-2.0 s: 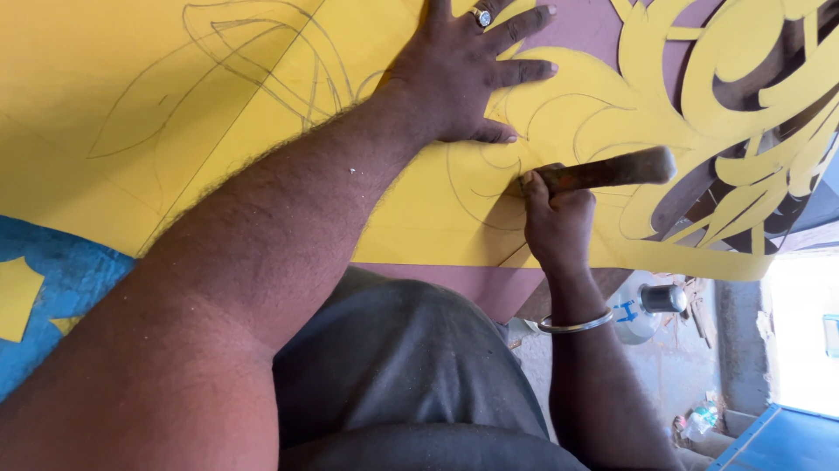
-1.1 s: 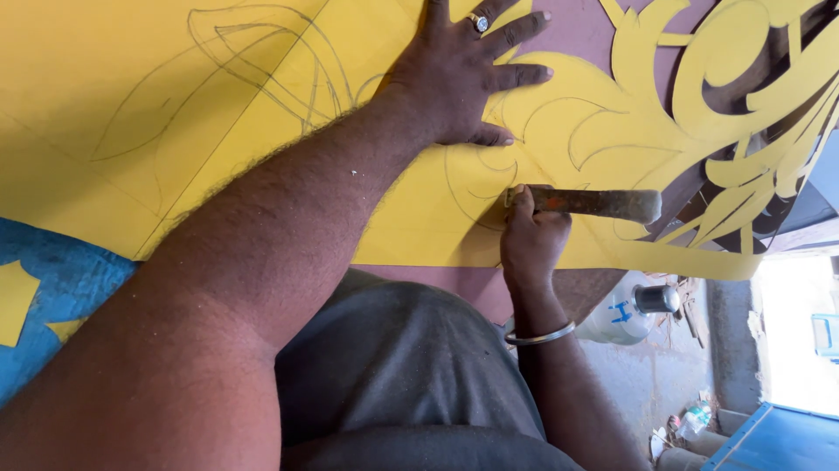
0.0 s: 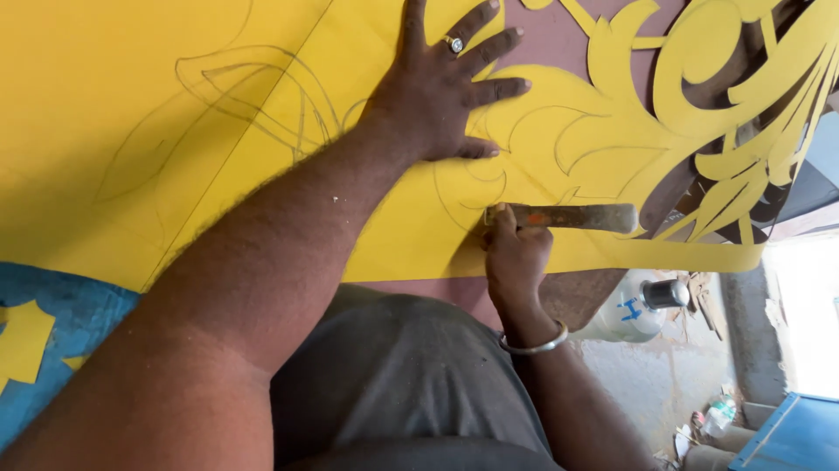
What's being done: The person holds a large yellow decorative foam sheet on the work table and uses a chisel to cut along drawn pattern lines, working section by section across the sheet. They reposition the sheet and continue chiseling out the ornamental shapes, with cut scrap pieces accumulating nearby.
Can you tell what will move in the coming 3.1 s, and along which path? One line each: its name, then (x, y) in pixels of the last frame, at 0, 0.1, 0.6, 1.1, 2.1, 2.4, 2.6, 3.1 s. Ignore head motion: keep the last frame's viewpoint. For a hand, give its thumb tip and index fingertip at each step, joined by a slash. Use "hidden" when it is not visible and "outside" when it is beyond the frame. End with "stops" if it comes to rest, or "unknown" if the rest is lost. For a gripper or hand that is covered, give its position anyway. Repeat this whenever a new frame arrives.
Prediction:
flat metal chisel: (564, 217) (592, 223) (588, 173) (577, 140) (582, 148) (580, 158) (576, 171) (567, 209)
right hand: (508, 208)/(498, 237) (522, 200)/(508, 225) (524, 172)/(521, 181) (519, 172)/(522, 173) (516, 177)/(522, 183) (517, 180)/(519, 189) (514, 188)/(517, 199) (501, 203)/(494, 236)

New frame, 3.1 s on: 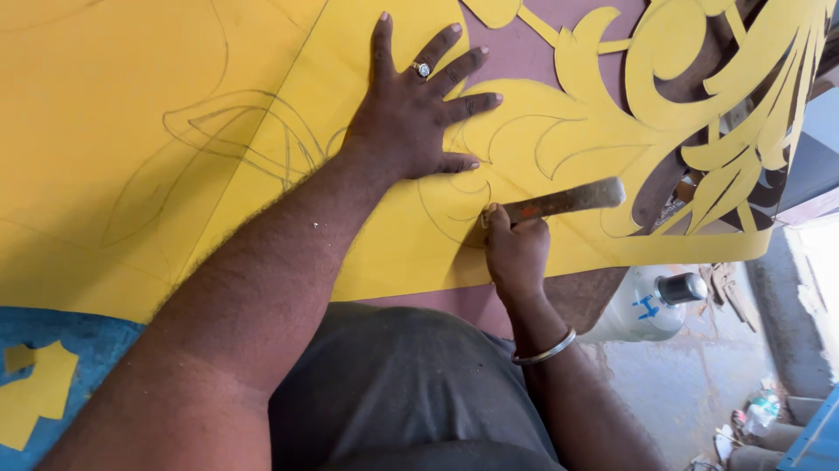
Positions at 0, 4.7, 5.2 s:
large yellow decorative foam sheet: (341, 99) (341, 99) (389, 61)

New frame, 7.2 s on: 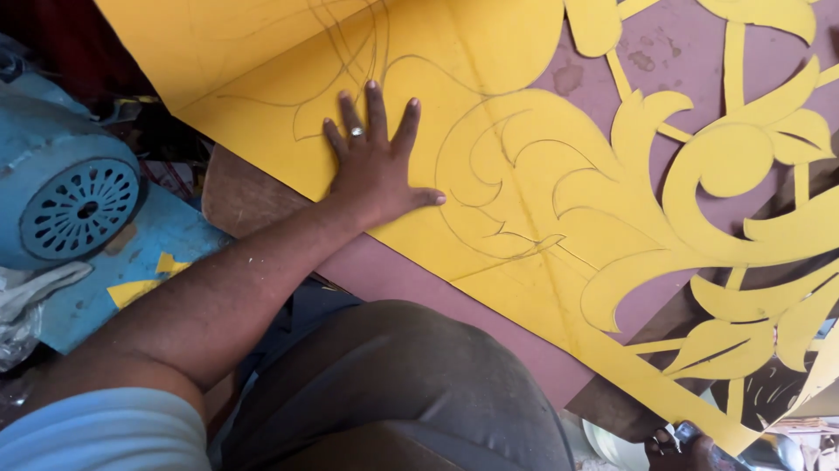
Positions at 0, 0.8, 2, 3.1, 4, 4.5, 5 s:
flat metal chisel: hidden (606, 237) (483, 174) (482, 165) (483, 164) (480, 179) (481, 194)
large yellow decorative foam sheet: (505, 111) (474, 138) stops
left hand: (436, 205)/(411, 102) (439, 211)/(428, 80) stops
right hand: (723, 420)/(696, 412) (529, 257)/(532, 258) (466, 208)/(505, 220) (459, 205)/(466, 199) (464, 210)/(479, 207) (468, 218)/(486, 213) (479, 224)/(506, 219)

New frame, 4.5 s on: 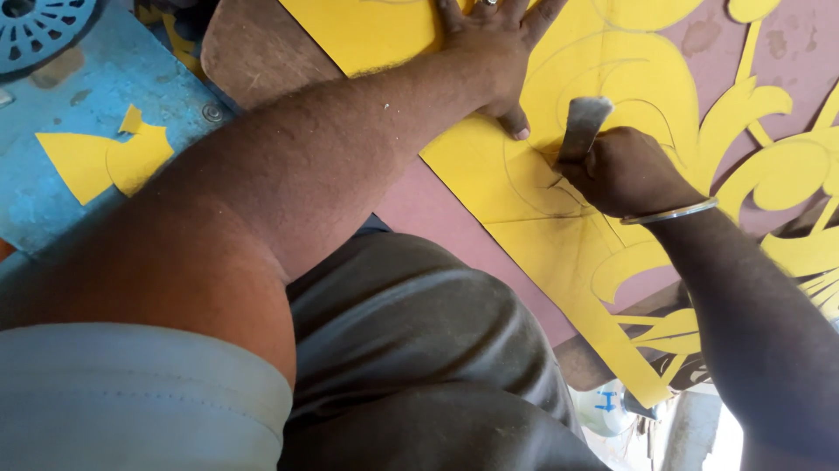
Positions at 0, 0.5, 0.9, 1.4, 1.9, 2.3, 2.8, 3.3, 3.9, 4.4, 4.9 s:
flat metal chisel: (581, 132) (568, 147) (647, 115) (617, 114) (571, 103) (585, 104) (582, 124) (634, 164) (653, 203) (634, 240) (608, 256)
large yellow decorative foam sheet: (629, 92) (629, 92) (629, 92) (629, 92) (629, 92) (629, 92) (629, 92) (629, 92) (605, 14) outside outside
left hand: (517, 139)/outside (517, 144)/outside (517, 144)/outside (518, 145)/outside (520, 143)/outside (517, 141)/outside (519, 137)/outside (516, 137)/outside (511, 145)/outside (511, 148)/(531, 3) (529, 118)/(529, 39)
right hand: (560, 172)/(574, 169) (563, 179)/(587, 177) (567, 162)/(571, 160) (553, 153)/(561, 150) (548, 152)/(564, 151) (550, 155)/(569, 160) (560, 169)/(578, 170) (578, 186)/(579, 177) (597, 175)/(592, 170) (596, 199)/(591, 193) (572, 224)/(575, 218)

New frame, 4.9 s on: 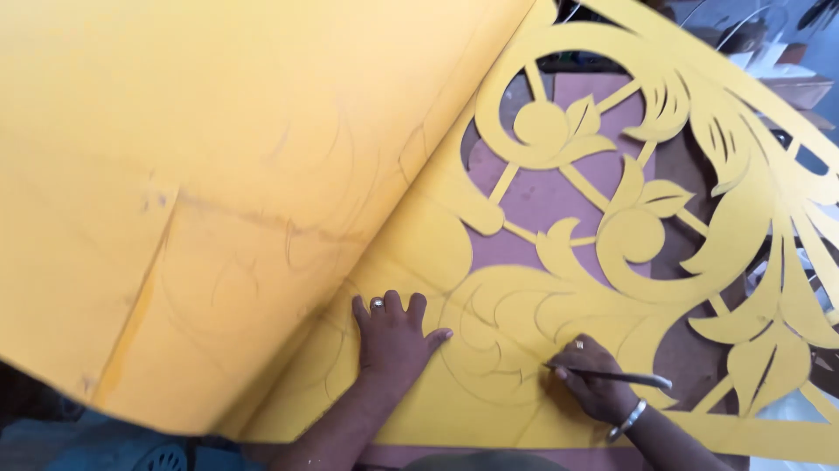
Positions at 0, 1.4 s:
flat metal chisel: (610, 375) (600, 335)
large yellow decorative foam sheet: (406, 235) (451, 215)
left hand: (448, 338)/(412, 295) (430, 227)/(410, 182)
right hand: (559, 369)/(556, 363) (549, 330)/(544, 325)

